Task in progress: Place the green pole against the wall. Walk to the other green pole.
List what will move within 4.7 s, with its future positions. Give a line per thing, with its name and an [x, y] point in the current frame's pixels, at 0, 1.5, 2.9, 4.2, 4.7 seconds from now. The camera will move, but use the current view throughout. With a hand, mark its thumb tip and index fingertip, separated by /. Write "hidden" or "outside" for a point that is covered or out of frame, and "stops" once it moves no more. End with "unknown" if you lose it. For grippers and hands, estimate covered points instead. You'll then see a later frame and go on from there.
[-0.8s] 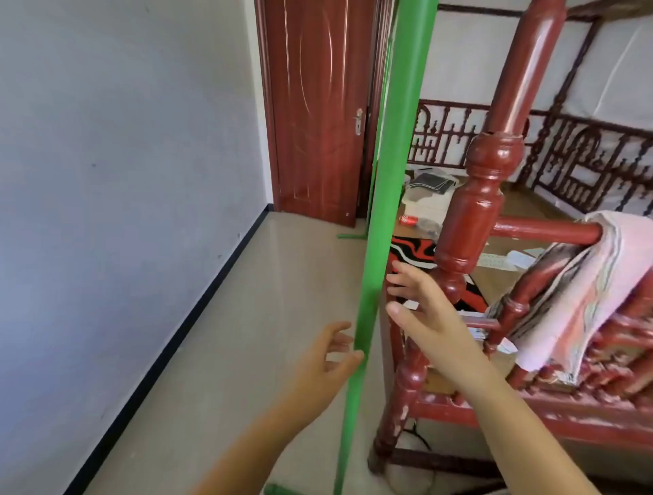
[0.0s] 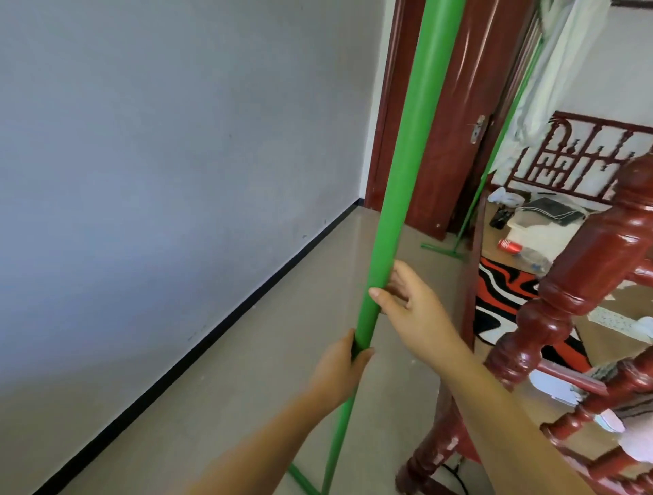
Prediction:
green pole with T-shaped base: [380, 276] outside outside stops
left hand: [374, 347]/[366, 347] outside outside [333, 234]/[339, 223] [387, 189]/[389, 185]
right hand: [368, 289]/[365, 273] outside [141, 368]/[152, 347] [414, 271]/[419, 263] [451, 222]/[455, 220]

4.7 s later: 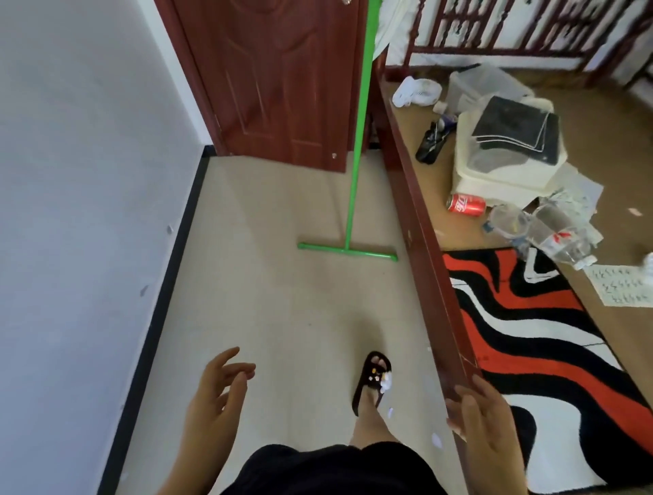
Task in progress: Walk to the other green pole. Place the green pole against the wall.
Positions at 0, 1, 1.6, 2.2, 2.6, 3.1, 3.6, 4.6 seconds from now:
green pole with T-shaped base: [361, 117] [361, 117] outside outside outside outside [121, 2] outside
left hand: [244, 375]/[243, 350] [327, 83]/[328, 67] [372, 37]/[369, 36] [289, 33]/[286, 40] [225, 33]/[225, 36] [164, 28]/[161, 33] [140, 26]/[132, 33] [126, 21]/[120, 26]
right hand: [462, 394]/[468, 374] [431, 58]/[430, 51] outside outside outside outside outside outside

